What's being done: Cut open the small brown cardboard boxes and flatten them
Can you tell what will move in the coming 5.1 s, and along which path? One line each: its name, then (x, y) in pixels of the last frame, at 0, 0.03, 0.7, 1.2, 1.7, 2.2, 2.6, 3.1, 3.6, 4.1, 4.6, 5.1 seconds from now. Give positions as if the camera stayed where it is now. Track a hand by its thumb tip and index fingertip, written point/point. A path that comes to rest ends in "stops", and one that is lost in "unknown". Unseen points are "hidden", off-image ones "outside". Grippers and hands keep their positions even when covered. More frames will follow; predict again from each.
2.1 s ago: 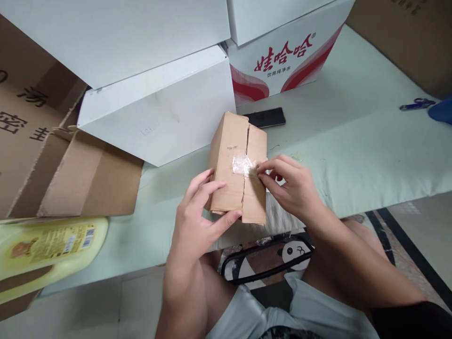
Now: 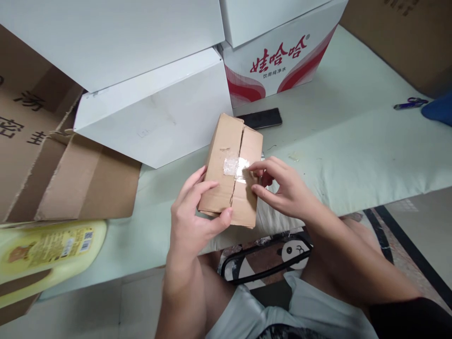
small brown cardboard box with clear tape: (232, 171) (232, 171) (218, 168) (224, 168) (235, 167) (233, 168) (237, 169) (234, 163) (229, 162) (228, 167) (199, 176) (216, 208)
white utility knife: hidden hidden (263, 174) (276, 154) (307, 175) (285, 183) (280, 194) (277, 204) (273, 220) (292, 161) (271, 180) (281, 167)
left hand: (229, 204)/(218, 185) (228, 203)/(217, 185) (212, 199)/(201, 182) (221, 208)/(210, 183) (233, 204)/(226, 186) (232, 205)/(227, 186) (233, 202)/(231, 187) (237, 196)/(236, 185) (225, 191)/(222, 181) (227, 207)/(212, 176) (110, 205)/(138, 223) (120, 189)/(137, 214)
right hand: (253, 186)/(246, 177) (252, 187)/(245, 178) (275, 164)/(272, 158) (272, 166)/(273, 165) (286, 169)/(281, 171) (269, 178)/(267, 175) (268, 186)/(266, 190) (267, 192)/(263, 197) (260, 207)/(256, 216) (282, 161)/(279, 154) (280, 170)/(269, 161) (281, 188)/(281, 193)

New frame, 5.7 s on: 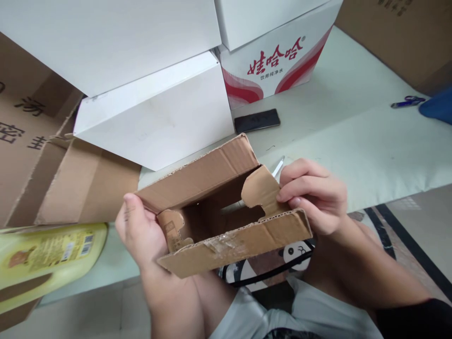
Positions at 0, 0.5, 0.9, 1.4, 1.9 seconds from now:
left hand: (131, 189)/(143, 217) (138, 187)/(151, 210) (145, 187)/(154, 216) (144, 187)/(157, 203) (197, 211)/(157, 173)
right hand: (285, 196)/(278, 208) (281, 212)/(263, 221) (273, 218)/(242, 206) (284, 205)/(266, 206) (287, 195)/(268, 192)

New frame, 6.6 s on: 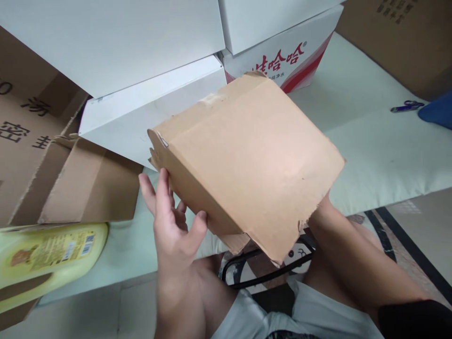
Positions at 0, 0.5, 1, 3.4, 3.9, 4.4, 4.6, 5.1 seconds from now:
small brown cardboard box with clear tape: (247, 165) (246, 165) (240, 164) (241, 167) (233, 170) (242, 160) (245, 154) (224, 146)
left hand: (208, 210)/(165, 171) (227, 228)/(173, 169) (218, 205)/(181, 174) (157, 189)/(158, 179) (152, 188)/(160, 179) (162, 191)/(155, 181) (169, 191)/(159, 181) (162, 191)/(149, 185)

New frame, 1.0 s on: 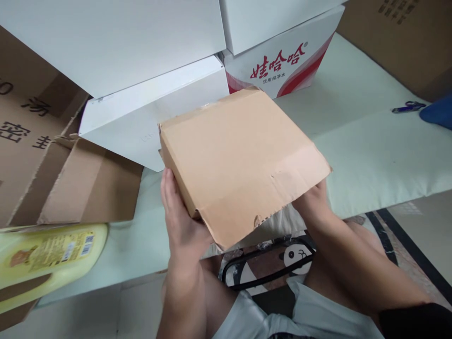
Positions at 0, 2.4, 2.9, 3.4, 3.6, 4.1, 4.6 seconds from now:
small brown cardboard box with clear tape: (240, 165) (241, 167) (233, 171) (243, 160) (246, 154) (225, 147) (222, 149)
left hand: (218, 206)/(181, 175) (157, 190)/(158, 180) (152, 189)/(160, 179) (162, 191)/(155, 182) (169, 191)/(159, 181) (162, 191)/(148, 185) (163, 187)/(162, 187)

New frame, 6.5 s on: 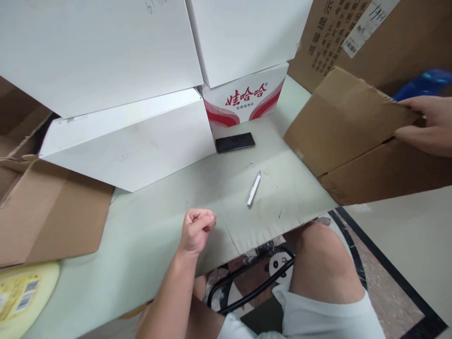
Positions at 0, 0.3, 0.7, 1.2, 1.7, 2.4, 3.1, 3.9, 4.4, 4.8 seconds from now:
small brown cardboard box with clear tape: hidden (324, 156) (254, 187) (358, 120) (327, 67) (282, 102) stops
small brown cardboard box: (53, 212) (53, 212) (53, 212) (53, 212) (53, 212) (53, 212) (49, 218) (208, 226) (201, 232) (208, 222)
left hand: (217, 216)/(195, 232) (207, 212)/(198, 204) (189, 206)/(195, 201) (198, 197)/(200, 190) (204, 194)/(205, 192) (144, 219)/(138, 240) outside (138, 223)/(141, 215) (134, 227)/(128, 209) (145, 212)/(152, 210)

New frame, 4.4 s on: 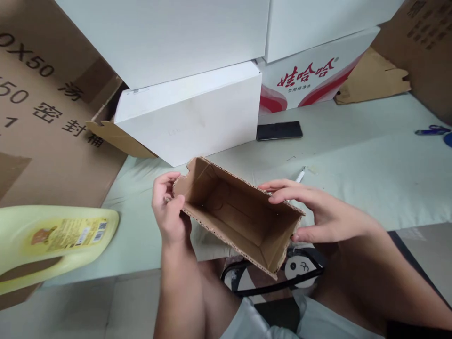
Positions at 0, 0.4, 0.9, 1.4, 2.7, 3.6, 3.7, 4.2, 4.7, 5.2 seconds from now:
white utility knife: (300, 176) (300, 176) (300, 176) (289, 180) (380, 214) (301, 216) (301, 215) (305, 213) (312, 215) (314, 215)
small brown cardboard box: (239, 215) (246, 206) (242, 211) (237, 191) (282, 202) (284, 199) stops
left hand: (183, 196)/(178, 178) (195, 184)/(197, 184) (203, 182)/(206, 179) (196, 180)/(200, 175) (255, 207)/(246, 191) (253, 205)/(247, 184) stops
right hand: (288, 239)/(266, 205) (274, 202)/(269, 192) (284, 182)/(271, 181) (288, 184)/(281, 180) (340, 211)/(318, 203) (283, 224)/(273, 210) (282, 222)/(272, 210) (286, 213)/(276, 210) (288, 213)/(279, 211) (289, 214)/(282, 212)

